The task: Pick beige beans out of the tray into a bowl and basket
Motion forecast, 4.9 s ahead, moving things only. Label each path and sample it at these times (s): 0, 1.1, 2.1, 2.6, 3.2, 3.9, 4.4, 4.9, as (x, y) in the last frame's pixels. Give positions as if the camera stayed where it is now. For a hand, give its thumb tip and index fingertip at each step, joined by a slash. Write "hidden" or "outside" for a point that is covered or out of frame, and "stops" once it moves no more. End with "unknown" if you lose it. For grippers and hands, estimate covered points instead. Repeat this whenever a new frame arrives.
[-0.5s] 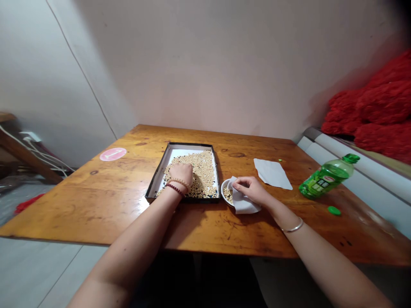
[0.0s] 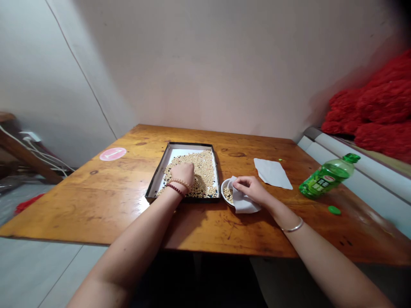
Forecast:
left hand: (191, 170)/(191, 171) (234, 188)/(226, 189) (200, 173)/(201, 173) (214, 181)/(214, 178) (214, 180)/(215, 178) (215, 182)/(215, 180) (219, 181)/(219, 179) (230, 184)/(226, 185)

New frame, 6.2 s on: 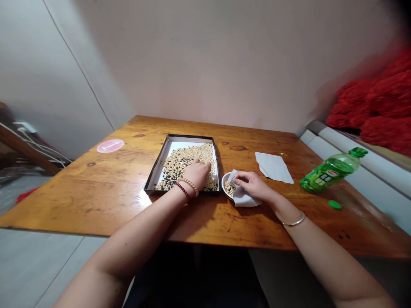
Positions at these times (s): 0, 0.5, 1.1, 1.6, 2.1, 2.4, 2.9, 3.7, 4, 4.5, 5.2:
left hand: (206, 171)/(208, 172) (207, 172)/(208, 173) (207, 172)/(207, 174) (227, 178)/(225, 177) (233, 180)/(229, 180) (233, 180)/(232, 176) (234, 183)/(228, 181) (224, 174)/(220, 174) (215, 173)/(210, 170) (212, 176)/(206, 171) (210, 174)/(206, 173)
right hand: (232, 181)/(231, 184) (231, 181)/(234, 185) (232, 178)/(231, 182) (233, 174)/(232, 178) (234, 178)/(231, 181) (233, 183)/(229, 174) (233, 185)/(242, 177) (236, 175)/(241, 176) (232, 181)/(237, 175) (234, 175)/(231, 176) (232, 179)/(231, 180)

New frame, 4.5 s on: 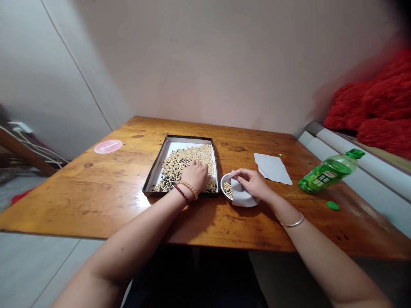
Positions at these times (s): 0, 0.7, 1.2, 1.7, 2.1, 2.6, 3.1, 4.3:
left hand: (211, 177)/(205, 172) (209, 174)/(205, 174) (207, 174)/(206, 177) (209, 174)/(206, 176) (212, 175)/(208, 178) (210, 178)/(207, 180) (211, 179)/(207, 180) (229, 183)/(229, 182)
right hand: (233, 176)/(231, 177) (231, 180)/(230, 181) (231, 181)/(229, 176) (231, 180)/(231, 181) (230, 184)/(234, 184) (232, 178)/(231, 183) stops

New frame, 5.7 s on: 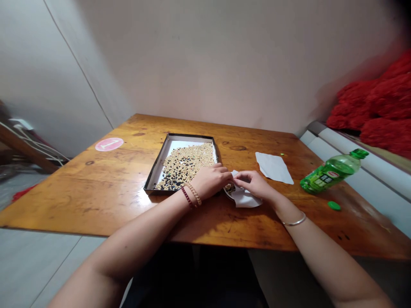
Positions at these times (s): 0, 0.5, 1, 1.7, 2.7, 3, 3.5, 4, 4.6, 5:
left hand: (233, 181)/(227, 180) (208, 173)/(204, 171) (208, 172)/(204, 173) (208, 172)/(203, 174) (208, 172)/(203, 175) (214, 168)/(212, 169) (232, 181)/(231, 178) (235, 185)/(228, 180) (209, 172)/(206, 170) (209, 173)/(206, 176)

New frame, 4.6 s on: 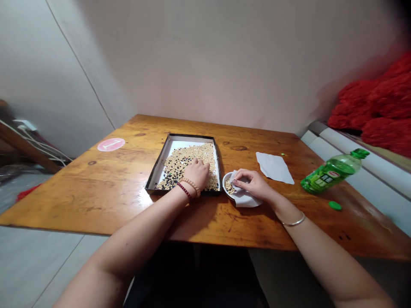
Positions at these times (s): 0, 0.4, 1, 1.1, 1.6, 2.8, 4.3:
left hand: (210, 172)/(206, 170) (210, 173)/(207, 176) (209, 173)/(206, 175) (208, 172)/(205, 174) (209, 173)/(206, 176) (236, 184)/(228, 179) (210, 172)/(207, 173)

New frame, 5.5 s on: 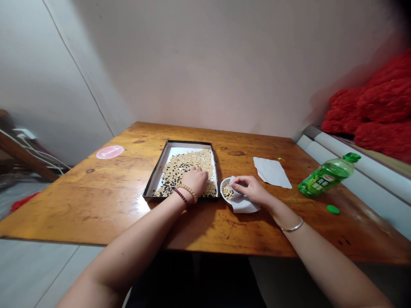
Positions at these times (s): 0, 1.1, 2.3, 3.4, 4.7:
left hand: (208, 180)/(205, 180) (210, 186)/(208, 188) (231, 184)/(227, 186) (209, 179)/(206, 181) (231, 184)/(227, 183)

